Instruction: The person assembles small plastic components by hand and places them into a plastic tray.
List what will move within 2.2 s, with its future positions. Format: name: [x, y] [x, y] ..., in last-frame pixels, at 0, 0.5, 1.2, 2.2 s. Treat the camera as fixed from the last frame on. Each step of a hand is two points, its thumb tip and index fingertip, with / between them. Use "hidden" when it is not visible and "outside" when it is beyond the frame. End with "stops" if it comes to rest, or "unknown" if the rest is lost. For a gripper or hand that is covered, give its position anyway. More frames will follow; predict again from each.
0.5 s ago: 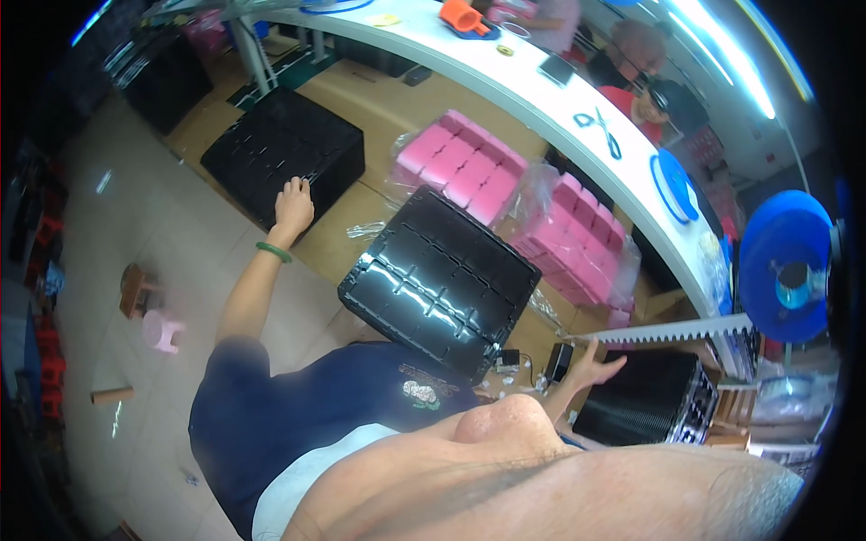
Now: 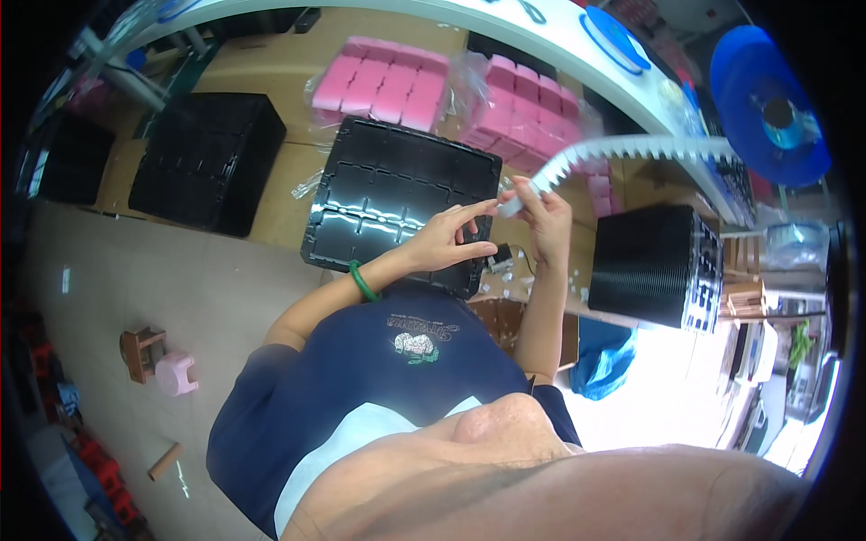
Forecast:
white notched plastic strip: [616, 146] [601, 195] [572, 178] [595, 202]
small white plastic piece: hidden hidden [493, 250] [458, 277]
left hand: [489, 249]/[491, 215] [465, 255]/[460, 249] [416, 227]/[418, 220] [422, 248]/[423, 243]
right hand: [525, 186]/[516, 181] [513, 231]/[511, 222] [499, 256]/[499, 250] [465, 273]/[467, 273]

